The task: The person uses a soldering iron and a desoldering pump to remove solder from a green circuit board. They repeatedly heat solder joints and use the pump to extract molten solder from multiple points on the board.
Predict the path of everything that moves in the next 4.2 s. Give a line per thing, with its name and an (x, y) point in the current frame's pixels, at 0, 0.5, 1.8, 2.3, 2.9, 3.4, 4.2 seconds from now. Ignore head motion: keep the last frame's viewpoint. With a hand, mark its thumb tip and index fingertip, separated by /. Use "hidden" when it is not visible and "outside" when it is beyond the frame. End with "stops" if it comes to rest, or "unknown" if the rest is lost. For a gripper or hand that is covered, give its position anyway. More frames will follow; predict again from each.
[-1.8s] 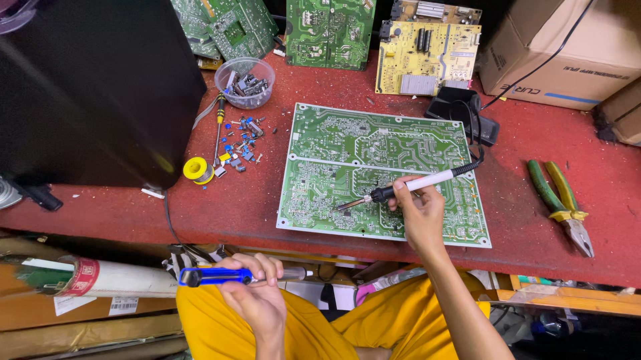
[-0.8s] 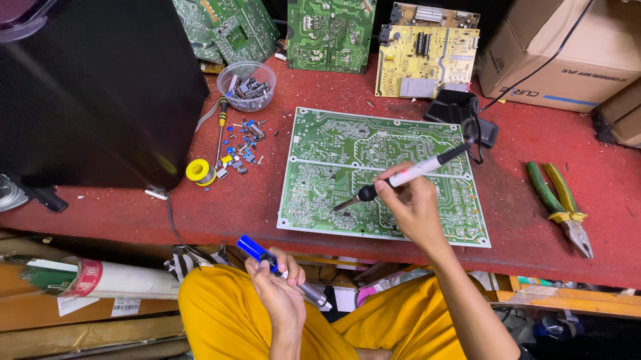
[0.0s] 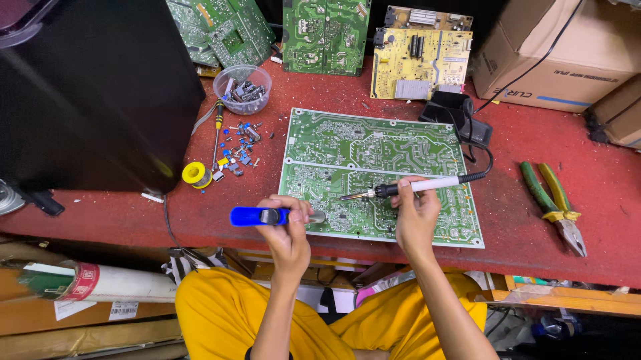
white and black soldering iron: (406, 187) (405, 188) (402, 191) (400, 191) (385, 178) (370, 173) (400, 194)
blue and silver desoldering pump: (280, 216) (291, 207) (249, 274) (249, 275) (258, 273) (273, 268) (249, 269)
left hand: (294, 209)/(282, 198) (308, 202)/(301, 197) (254, 269)/(240, 264) (253, 271)/(238, 265) (211, 276)/(258, 286) (254, 259)/(250, 265) (252, 262)/(231, 257)
right hand: (404, 182)/(402, 181) (403, 182)/(403, 180) (395, 187)/(394, 186) (394, 187)/(393, 186) (370, 178)/(373, 174) (348, 185)/(350, 179) (391, 190)/(392, 187)

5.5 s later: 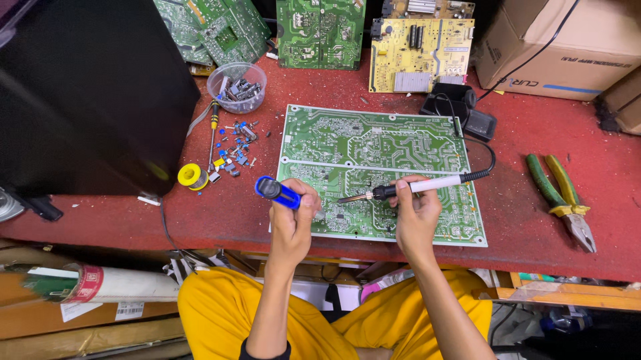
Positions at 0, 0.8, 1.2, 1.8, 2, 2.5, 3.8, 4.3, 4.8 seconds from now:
white and black soldering iron: (406, 188) (400, 190) (407, 187) (407, 183) (392, 168) (381, 173) stops
blue and silver desoldering pump: (291, 199) (223, 287) (256, 246) (259, 243) (258, 235) (211, 240) (236, 195) (227, 188) (249, 181)
left hand: (306, 197)/(306, 193) (226, 280)/(218, 278) (268, 231)/(255, 219) (277, 229)/(271, 214) (275, 222)/(270, 208) (216, 225)/(199, 219) (206, 189)/(226, 182) (191, 175)/(220, 174) (227, 167)/(230, 156)
right hand: (403, 182)/(404, 180) (393, 185)/(394, 184) (402, 180)/(402, 182) (404, 177)/(403, 177) (385, 163)/(384, 162) (375, 168)/(374, 169) (375, 169)/(375, 167) stops

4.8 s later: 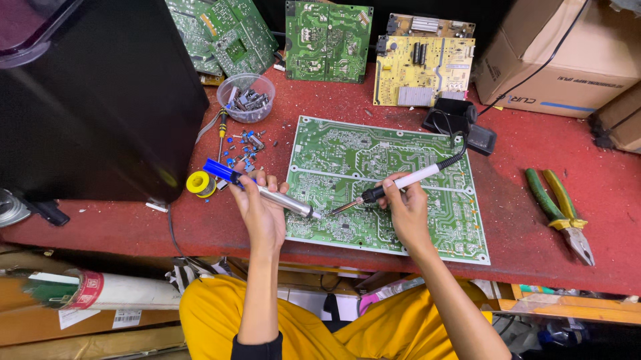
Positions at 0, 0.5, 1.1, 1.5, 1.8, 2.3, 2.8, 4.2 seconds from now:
white and black soldering iron: (393, 185) (393, 187) (394, 188) (393, 187) (393, 187) (392, 186) (393, 189) (408, 184)
blue and silver desoldering pump: (262, 190) (260, 191) (257, 193) (254, 195) (253, 196) stops
left hand: (242, 176)/(244, 165) (243, 179)/(245, 173) (240, 182)/(241, 175) (237, 184)/(236, 177) (233, 186)/(233, 179) (234, 186)/(233, 179) (234, 187)/(234, 179) (237, 192)/(233, 183)
right hand: (388, 181)/(385, 182) (388, 182)/(387, 182) (388, 182)/(388, 183) (387, 183)/(387, 183) (387, 183)/(387, 183) (388, 182)/(385, 182) (383, 187)/(387, 186) (409, 177)/(405, 177)

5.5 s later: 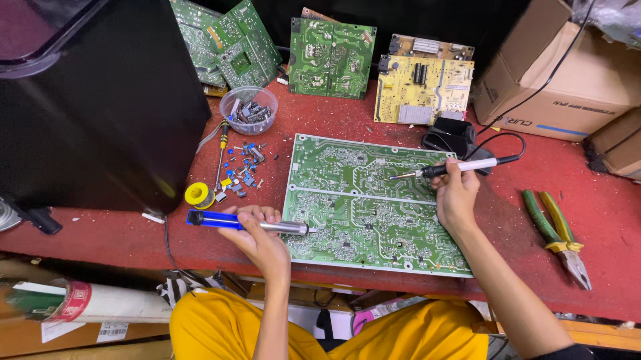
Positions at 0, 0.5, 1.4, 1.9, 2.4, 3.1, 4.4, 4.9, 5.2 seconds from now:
white and black soldering iron: (451, 169) (452, 181) (437, 181) (436, 183) stops
right hand: (450, 159)/(449, 162) (452, 173)/(450, 175) (437, 174)/(435, 177) (432, 176)/(432, 179) (432, 176)/(431, 179) stops

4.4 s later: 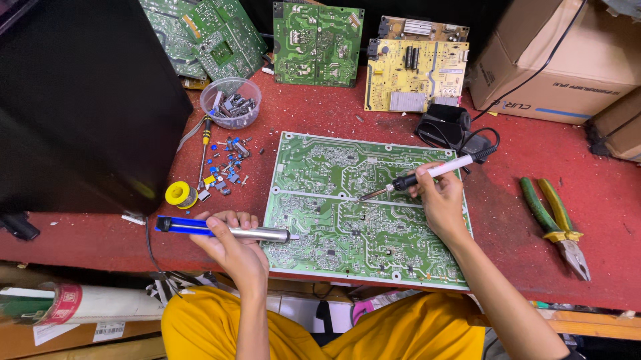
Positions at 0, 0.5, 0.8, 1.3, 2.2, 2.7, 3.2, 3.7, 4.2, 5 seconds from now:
white and black soldering iron: (422, 176) (423, 176) (423, 176) (423, 177) (421, 174) (419, 172) (422, 169) (436, 170) stops
blue and silver desoldering pump: (225, 230) (226, 230) (226, 230) (227, 230) (227, 230) (251, 210) (276, 201) (265, 209) (267, 211) (274, 207)
left hand: (210, 220)/(205, 212) (210, 219)/(206, 212) (212, 219)/(207, 212) (211, 219)/(207, 212) (212, 219)/(207, 213) (227, 191)/(222, 179) (237, 171)/(263, 179) (211, 187)/(248, 209) (215, 183)/(254, 212) (237, 180)/(257, 182)
right hand: (420, 168)/(418, 168) (421, 169)/(418, 168) (420, 168)/(418, 169) (421, 168)/(419, 168) (415, 170)/(416, 168) (413, 168)/(412, 167) (418, 162)/(416, 163) (434, 160)/(434, 162) stops

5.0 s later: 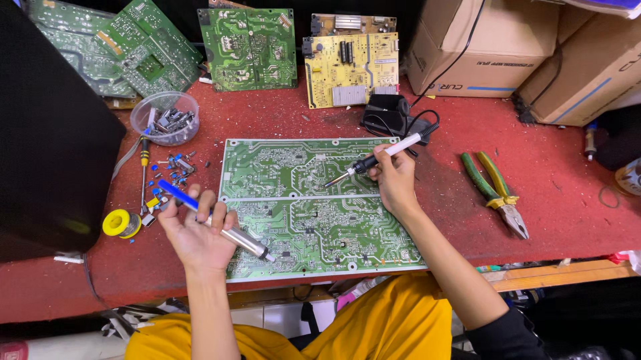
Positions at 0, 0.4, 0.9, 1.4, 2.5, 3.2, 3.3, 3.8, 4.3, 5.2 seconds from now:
white and black soldering iron: (381, 157) (380, 156) (381, 146) (405, 153) (373, 151) stops
blue and silver desoldering pump: (215, 220) (211, 215) (213, 215) (209, 220) (212, 221) (212, 221) (212, 221) (212, 221) (211, 221) (243, 148)
left hand: (168, 198)/(192, 197) (178, 200)/(189, 199) (202, 192)/(190, 190) (196, 198)/(187, 198) (197, 200)/(193, 193) (197, 200)/(193, 193) (197, 199)/(193, 192) (197, 200)/(192, 192) (196, 200)/(191, 193) (233, 135)/(232, 126)
right hand: (377, 148)/(376, 149) (376, 147)/(376, 148) (378, 137)/(371, 140) (404, 144)/(399, 148) (368, 143)/(366, 145) stops

